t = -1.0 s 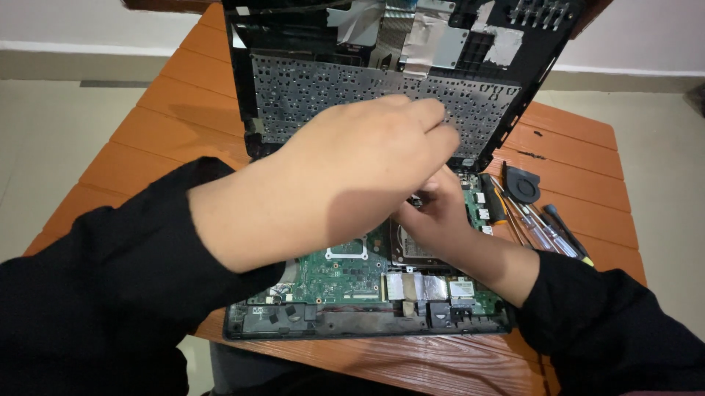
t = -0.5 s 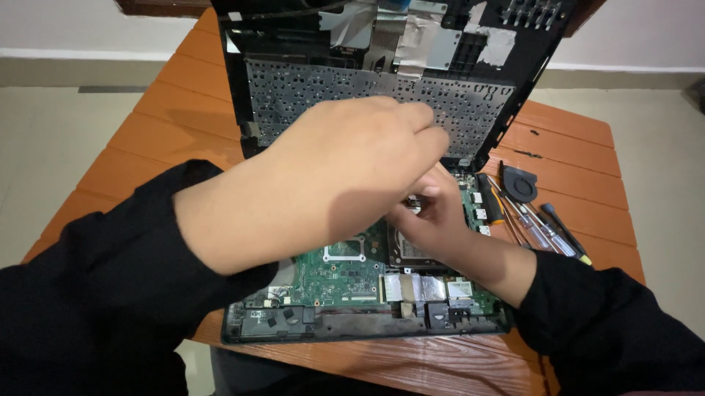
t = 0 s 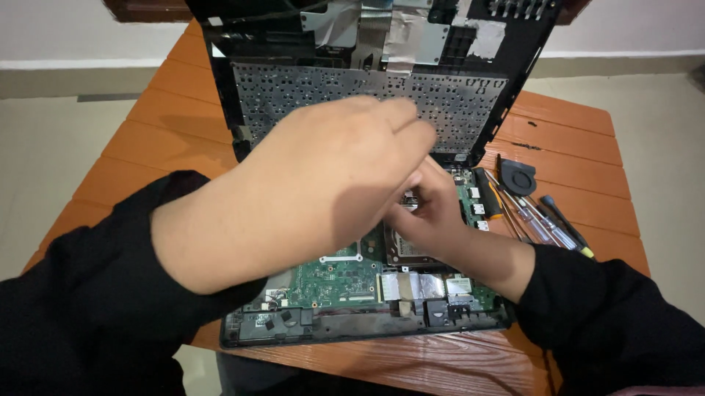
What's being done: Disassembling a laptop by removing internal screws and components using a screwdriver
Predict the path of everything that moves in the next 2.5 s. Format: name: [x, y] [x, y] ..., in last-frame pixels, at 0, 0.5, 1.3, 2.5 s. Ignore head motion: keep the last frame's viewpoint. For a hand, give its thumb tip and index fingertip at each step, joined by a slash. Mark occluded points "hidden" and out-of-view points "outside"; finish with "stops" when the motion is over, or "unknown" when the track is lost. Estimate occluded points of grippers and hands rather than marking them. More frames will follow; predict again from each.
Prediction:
black-handled screwdriver: hidden hidden [427, 184] [402, 212]
left hand: [403, 176]/[406, 153] [384, 185]/[402, 166] [320, 188]/[316, 182] [319, 192]/[311, 191]
right hand: [377, 206]/[384, 192] [378, 206]/[382, 194] [405, 199]/[388, 198] [376, 234]/[368, 223]

